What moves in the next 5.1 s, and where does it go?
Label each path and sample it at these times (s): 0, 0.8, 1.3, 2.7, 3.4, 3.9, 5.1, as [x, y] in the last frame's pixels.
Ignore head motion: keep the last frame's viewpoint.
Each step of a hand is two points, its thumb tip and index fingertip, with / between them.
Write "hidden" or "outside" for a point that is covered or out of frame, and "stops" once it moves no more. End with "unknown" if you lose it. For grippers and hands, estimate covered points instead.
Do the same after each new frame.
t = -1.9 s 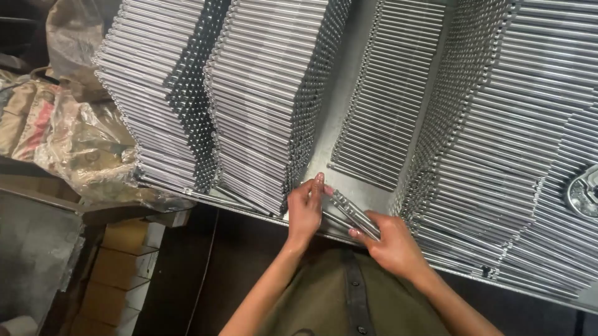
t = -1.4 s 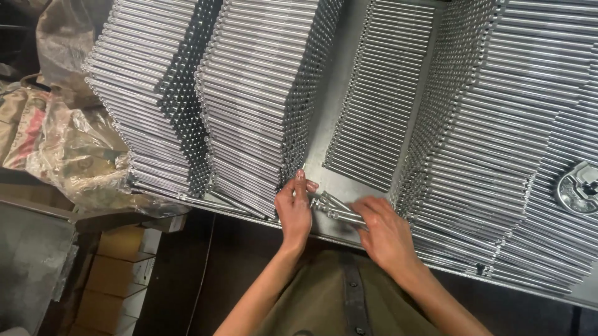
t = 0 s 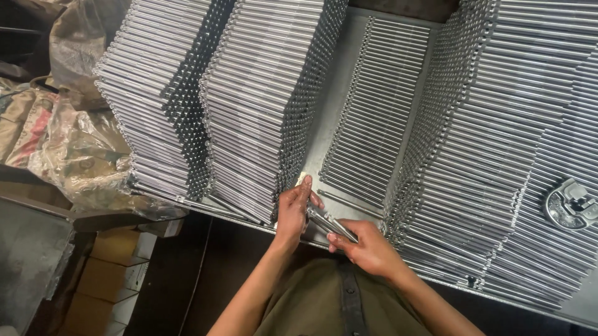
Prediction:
first bunch of steel rods: [331, 224] [327, 220] [331, 218] [327, 211] [330, 221] [332, 209] hidden
small metal ring gauge: hidden [298, 201] hidden hidden hidden hidden [321, 174]
left hand: [309, 177]/[317, 206] [305, 180]/[317, 206] [302, 180]/[314, 200] [326, 182]/[337, 198] [322, 185]/[339, 205] [323, 176]/[332, 201] [333, 178]/[329, 140]
right hand: [326, 235]/[330, 245] [350, 237]/[332, 215] [341, 231]/[340, 211] [328, 218]/[322, 208] [333, 228]/[325, 212] [340, 224]/[335, 217] [346, 203]/[391, 184]

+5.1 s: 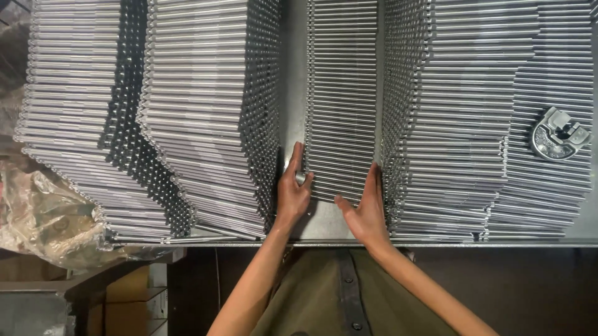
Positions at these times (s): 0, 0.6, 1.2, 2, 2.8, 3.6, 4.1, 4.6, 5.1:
small metal ring gauge: [301, 177] [301, 189] [303, 193] [306, 177] [300, 175] [303, 168] [303, 168] [304, 166] hidden
left hand: [314, 178]/[298, 141] [313, 188]/[297, 153] [316, 193]/[299, 156] [317, 178]/[302, 141] [315, 173]/[297, 140] [315, 164]/[300, 134] [316, 165]/[301, 132] [313, 162]/[299, 132] [311, 184]/[322, 152]
right hand: [335, 199]/[375, 165] [333, 217]/[366, 174] [334, 220]/[370, 176] [335, 199]/[373, 161] [337, 212]/[372, 166] [335, 210]/[366, 164] [330, 203]/[357, 156] [325, 205]/[327, 170] [331, 208]/[333, 176]

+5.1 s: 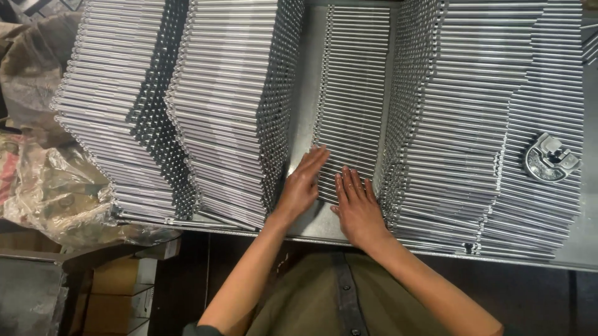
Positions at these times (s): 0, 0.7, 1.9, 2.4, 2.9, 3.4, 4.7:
small metal ring gauge: hidden hidden [310, 214] [309, 208] hidden hidden [270, 234]
second bunch of steel rods: hidden hidden [420, 110] [509, 116] [368, 230] [336, 254] [327, 246]
left hand: [315, 183]/[329, 152] [324, 205]/[338, 180] [310, 199]/[319, 217] [306, 187]/[323, 206] [313, 194]/[325, 218] [262, 213]/[282, 231] [284, 211]/[293, 235]
right hand: [332, 208]/[337, 178] [372, 168]/[386, 139] [420, 117]/[423, 101] [514, 108]/[488, 100] [358, 252]/[374, 265] [348, 264]/[336, 248] [313, 265]/[310, 255]

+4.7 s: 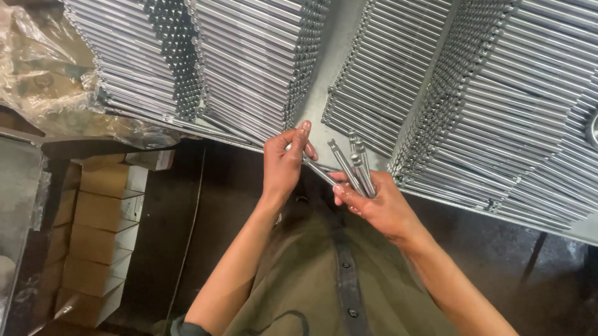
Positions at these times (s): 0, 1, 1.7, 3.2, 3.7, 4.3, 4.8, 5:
small metal ring gauge: [290, 147] [287, 148] hidden hidden hidden [272, 151] [283, 150] [287, 149]
second bunch of steel rods: [353, 172] [338, 174] [321, 169] [337, 157] [319, 169] [304, 173] [318, 151] [324, 153]
left hand: [311, 123]/[315, 154] [305, 124]/[310, 154] [260, 114]/[283, 143] [277, 118]/[291, 140] [276, 118]/[295, 144] [287, 125]/[295, 153] [259, 114]/[270, 141] [309, 151]/[302, 137]
right hand: [334, 189]/[331, 178] [330, 191]/[323, 189] [339, 177]/[325, 167] [339, 164]/[334, 155] [328, 179]/[321, 174] [314, 187]/[305, 174] [323, 159]/[322, 154] [329, 160]/[324, 156]

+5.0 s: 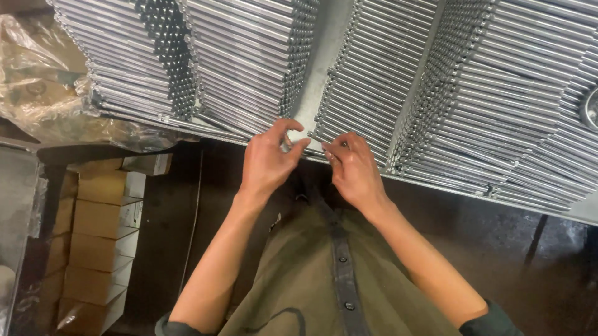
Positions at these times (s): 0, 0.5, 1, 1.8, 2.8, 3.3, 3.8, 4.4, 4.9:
small metal ring gauge: [286, 143] hidden hidden [264, 146] [239, 156] [241, 156] [214, 148] [236, 159] [234, 159]
single steel rod: hidden [367, 88] [361, 89] [308, 155] [321, 147] stops
left hand: [308, 144]/[301, 131] [307, 135]/[314, 135] [309, 148]/[310, 140] [270, 115]/[289, 143] [261, 141]/[247, 137] [265, 142]/[252, 143] [239, 129]/[233, 128] [261, 142]/[252, 137] [261, 143]/[247, 136]
right hand: [329, 152]/[324, 148] [378, 113]/[377, 92] [372, 101]/[369, 87] [320, 169]/[312, 161] [342, 145]/[327, 133] [372, 156]/[366, 144] [386, 154]/[381, 145] [375, 154]/[369, 148] [355, 154]/[348, 150]

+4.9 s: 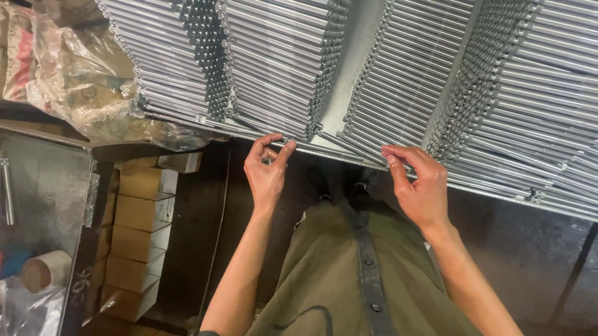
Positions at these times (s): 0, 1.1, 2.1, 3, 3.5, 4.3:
small metal ring gauge: [267, 159] [276, 156] [297, 168] [265, 159] [271, 158] [270, 158]
single steel rod: [304, 146] [298, 146] [358, 148] [300, 141] [300, 142] [292, 138]
left hand: [293, 144]/[280, 137] [293, 139]/[260, 125] [319, 152]/[312, 144] [278, 139]/[283, 134] [294, 144]/[286, 138] [296, 144]/[283, 138]
right hand: [389, 155]/[382, 152] [313, 147]/[308, 146] [384, 153]/[370, 145] [324, 147]/[320, 147] [310, 146]/[307, 146] [304, 145]/[305, 138]

